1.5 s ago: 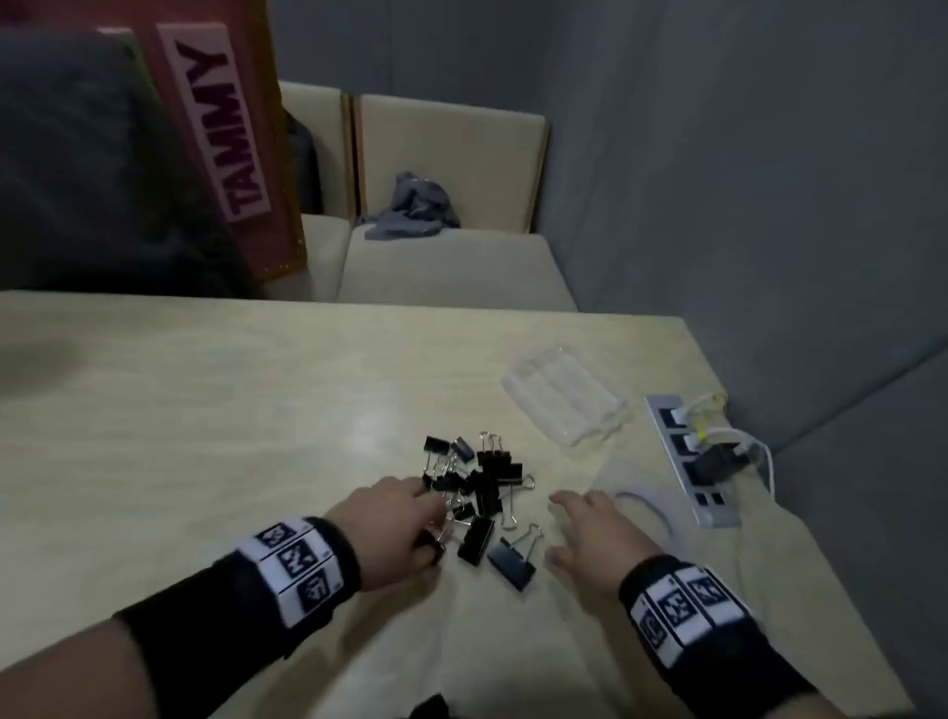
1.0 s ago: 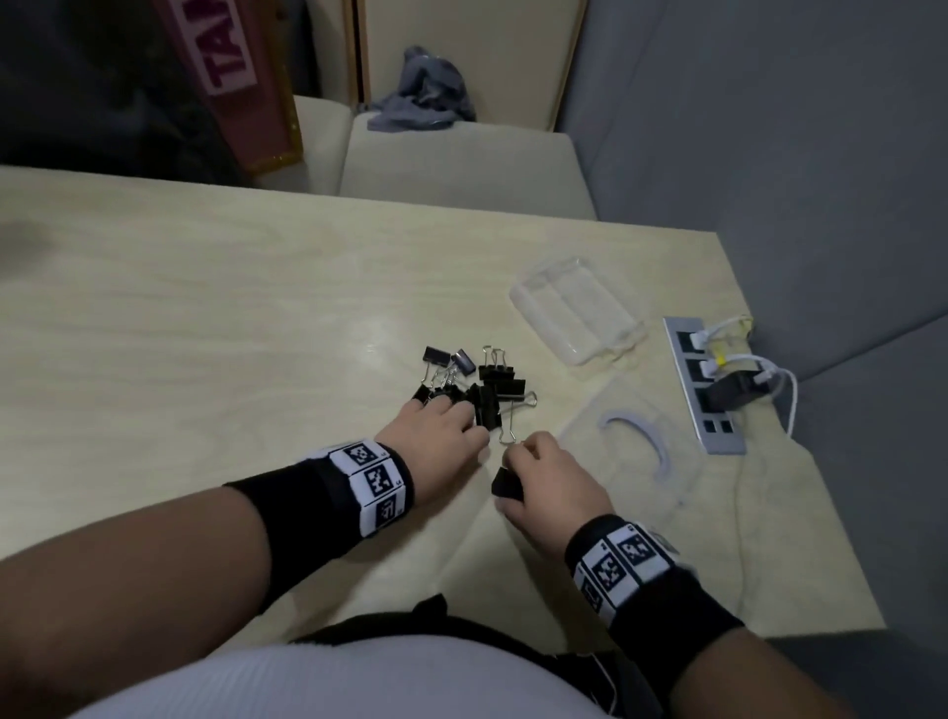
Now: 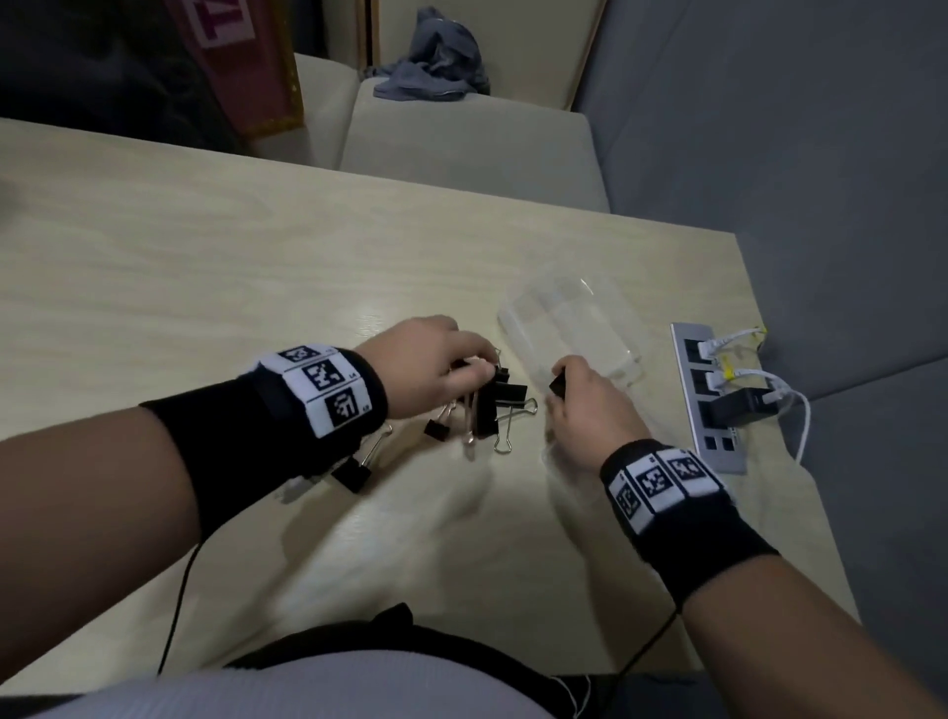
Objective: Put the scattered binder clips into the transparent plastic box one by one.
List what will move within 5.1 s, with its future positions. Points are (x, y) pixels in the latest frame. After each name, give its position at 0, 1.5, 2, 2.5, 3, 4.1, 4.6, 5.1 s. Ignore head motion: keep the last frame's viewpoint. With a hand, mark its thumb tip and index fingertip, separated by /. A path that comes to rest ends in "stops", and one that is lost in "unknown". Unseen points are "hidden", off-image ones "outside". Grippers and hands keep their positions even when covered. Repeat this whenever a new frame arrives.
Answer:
transparent plastic box: (570, 326) (513, 372) (517, 371) (514, 374) (498, 370) stops
large black binder clip: (560, 384) (506, 405) (506, 411) (497, 401) stops
large black binder clip: (465, 366) (477, 385) (465, 388) (452, 390) (437, 381) stops
large black binder clip: (510, 394) (510, 394) (510, 394) (510, 394) (462, 441) (494, 376) stops
large black binder clip: (486, 414) (486, 414) (486, 414) (486, 414) (486, 414) (487, 451) (507, 451) (512, 457)
left hand: (492, 368)/(496, 362) (460, 392)/(449, 393) (459, 410)/(454, 388) (446, 412)/(464, 377) (397, 492)/(412, 437) (418, 474)/(415, 442) (463, 374)/(471, 359) (479, 381)/(463, 370)
right hand: (552, 392)/(554, 376) (516, 407)/(515, 401) (531, 418)/(515, 412) (517, 430)/(507, 396) (450, 487)/(446, 444) (490, 464)/(482, 440) (491, 497)/(489, 466) (495, 483)/(498, 469)

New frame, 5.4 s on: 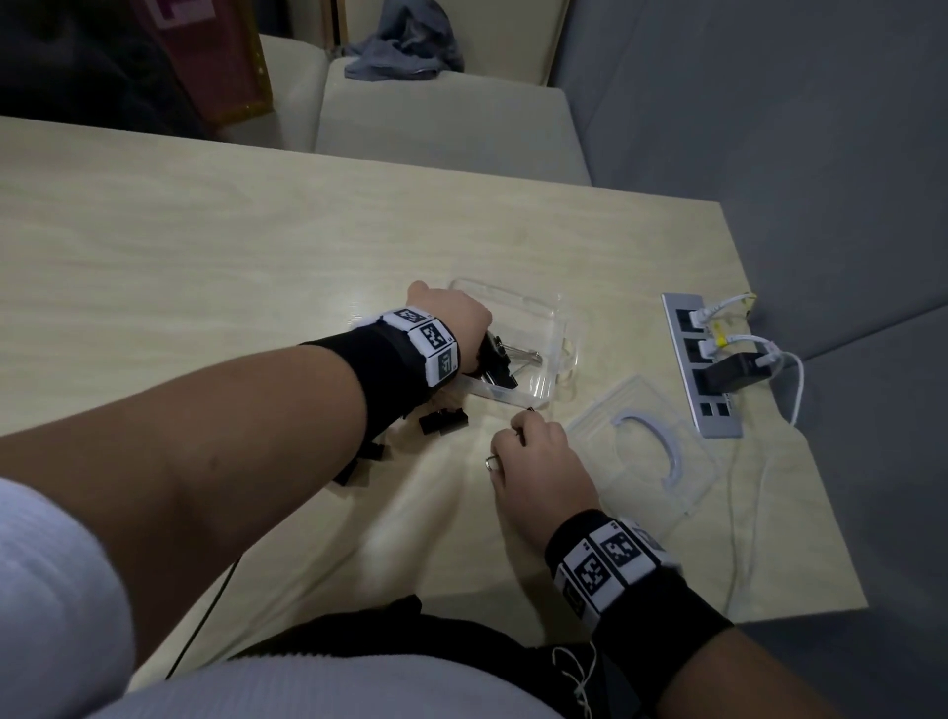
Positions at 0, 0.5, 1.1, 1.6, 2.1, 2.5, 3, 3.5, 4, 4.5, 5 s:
large black binder clip: (517, 434) (518, 436) (565, 428) (556, 434) (516, 453) (480, 360) (473, 368) (487, 364) (466, 366) stops
large black binder clip: (331, 468) (331, 468) (331, 468) (331, 468) (331, 468) (331, 468) (331, 468) (331, 468) (329, 474) (369, 441) (499, 363)
left hand: (463, 351)/(461, 348) (468, 364)/(463, 360) (449, 321)/(445, 327) (407, 383)/(415, 385) (358, 388)/(362, 360) (358, 386)/(347, 368) (417, 345)/(416, 329) (478, 370)/(478, 333) (325, 470)/(321, 412) (363, 450)/(324, 424) (481, 390)/(454, 373)
right hand: (498, 467)/(503, 457) (496, 470)/(504, 463) (503, 476)/(506, 454) (518, 472)/(504, 463) (506, 470)/(505, 440) (466, 368)/(483, 313) (456, 384)/(463, 353) (513, 356)/(502, 358) (489, 419)/(494, 440) (485, 403)/(488, 424) (514, 353)/(512, 360)

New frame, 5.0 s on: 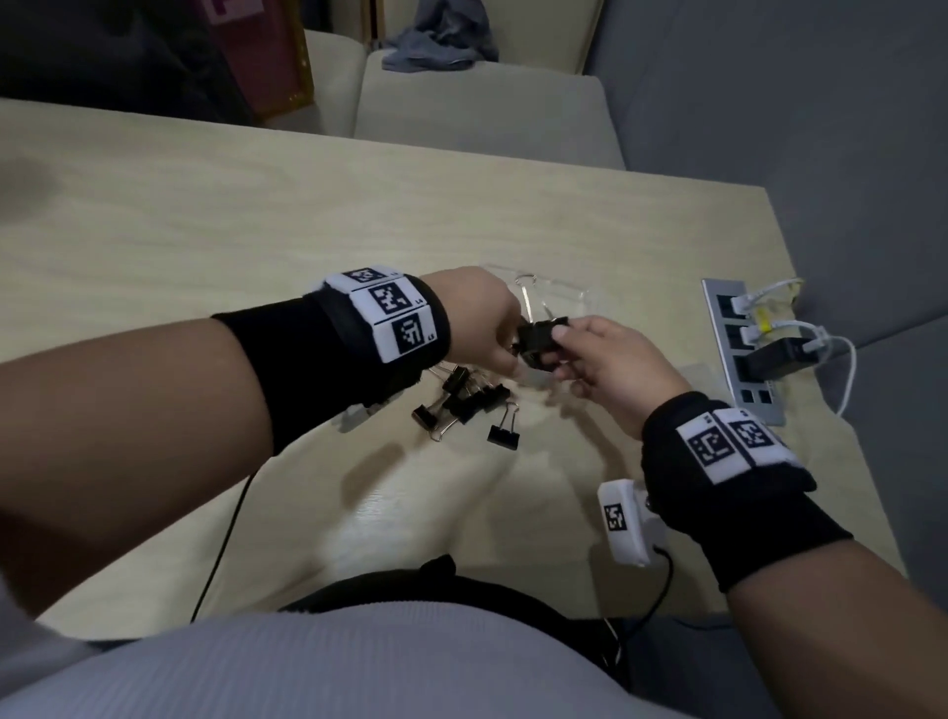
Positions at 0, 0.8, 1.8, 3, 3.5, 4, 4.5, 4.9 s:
large black binder clip: (542, 336) (566, 351) stops
small black binder clip: (441, 310) (441, 310) (441, 310) (441, 310) (441, 310) (439, 312) (410, 349) (403, 318)
small black binder clip: (426, 345) (426, 345) (426, 345) hidden (502, 249) (497, 288) stops
small black binder clip: (504, 437) (504, 437) (496, 435) (503, 408) (556, 280) hidden hidden hidden
bunch of small black binder clips: (489, 397) (489, 397) (489, 397) (511, 394) (578, 263) (526, 282) stops
small black binder clip: (459, 408) (459, 408) (459, 408) (459, 408) (459, 408) (459, 408) (463, 421) (482, 390)
left hand: (521, 365)/(494, 348) (495, 342)/(491, 334) (402, 326)/(432, 303) (414, 368)/(409, 346) (508, 253)/(490, 255) (429, 293)/(442, 274) (402, 355)/(401, 341) (408, 331)/(385, 321)
right hand: (555, 329)/(553, 335) (569, 355)/(568, 325) (481, 442)/(478, 380) (509, 408)/(501, 390) (570, 269)/(572, 252) (538, 305)/(527, 294) (474, 434)/(471, 408) (476, 405)/(480, 374)

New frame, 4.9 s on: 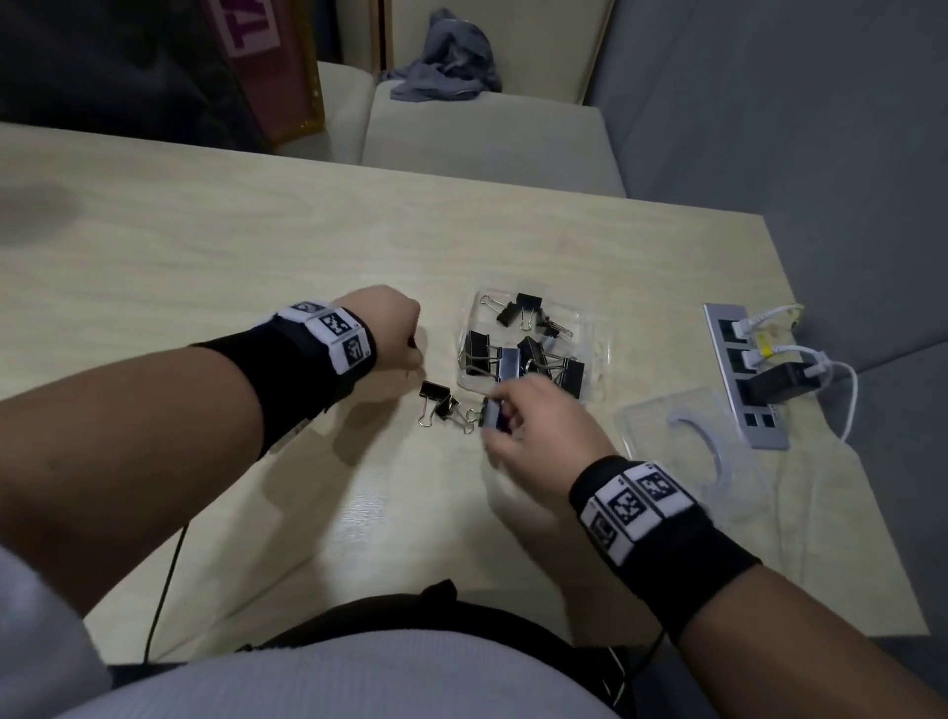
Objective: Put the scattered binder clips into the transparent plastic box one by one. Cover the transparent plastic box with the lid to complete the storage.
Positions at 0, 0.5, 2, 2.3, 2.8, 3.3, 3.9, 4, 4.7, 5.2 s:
transparent plastic box: (527, 347) (527, 347) (527, 346) (522, 361) (510, 384) (505, 381) (492, 394) (493, 395) stops
small black binder clip: (493, 415) (552, 342) hidden hidden hidden hidden hidden hidden hidden hidden
small black binder clip: (444, 408) (444, 408) (444, 408) (444, 408) (444, 408) (486, 454) (544, 360) (543, 357) hidden hidden
left hand: (416, 354)/(394, 343) (481, 280)/(486, 279) (439, 396)/(425, 394) (438, 320)/(431, 306) (477, 321)/(482, 298) (447, 353)/(456, 313) (435, 376)/(444, 331) (435, 375)/(452, 333) (464, 425)/(494, 397) (480, 438)/(490, 359)
right hand: (483, 427)/(487, 397) (541, 341)/(550, 328) (539, 378)/(556, 347) (535, 401)/(545, 382) (525, 436)/(523, 402) (489, 483)/(476, 473) (538, 374)/(526, 347) (536, 399)/(526, 398) (519, 450)/(521, 413) (599, 470)/(676, 423)

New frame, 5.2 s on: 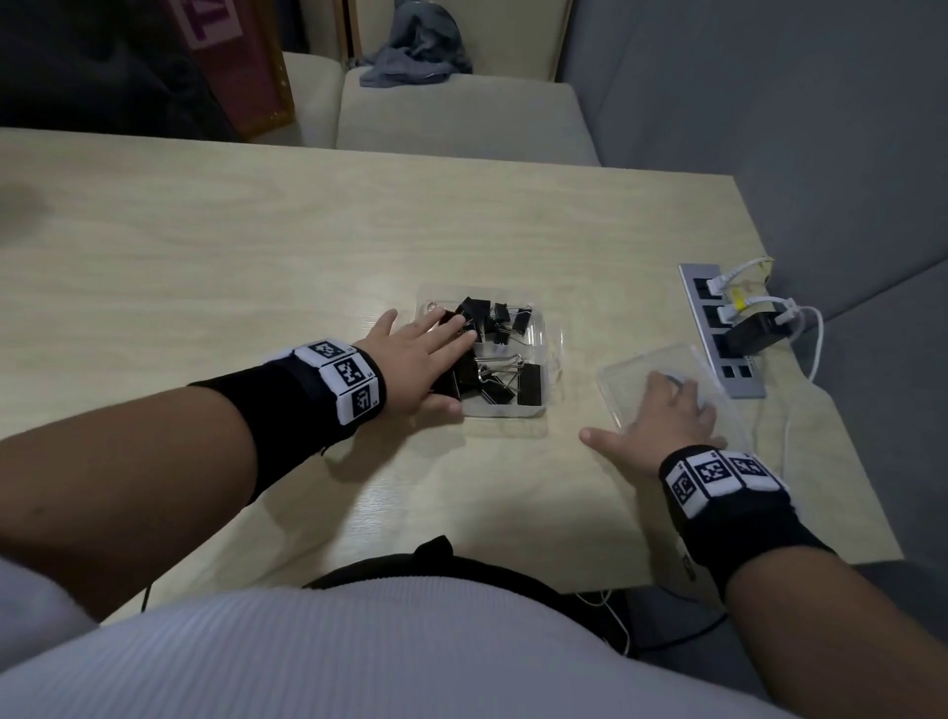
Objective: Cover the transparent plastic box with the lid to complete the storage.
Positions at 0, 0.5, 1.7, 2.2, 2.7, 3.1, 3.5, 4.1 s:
transparent lid with handle: (670, 408) (650, 412) (640, 417) (640, 421) (639, 412) (525, 336) (473, 348) (480, 350)
left hand: (465, 403)/(470, 327) (465, 398)/(472, 324) (424, 336)/(393, 356) (454, 378)/(463, 351) (464, 359)/(459, 337) (463, 308)/(459, 318) (442, 316)/(440, 326) (432, 334)/(426, 321)
right hand: (583, 428)/(656, 379) (591, 450)/(645, 406) (583, 447)/(644, 408) (584, 447)/(645, 408) (591, 427)/(649, 399) (509, 416)/(553, 338) (493, 357)/(543, 285) (559, 348)/(564, 339)

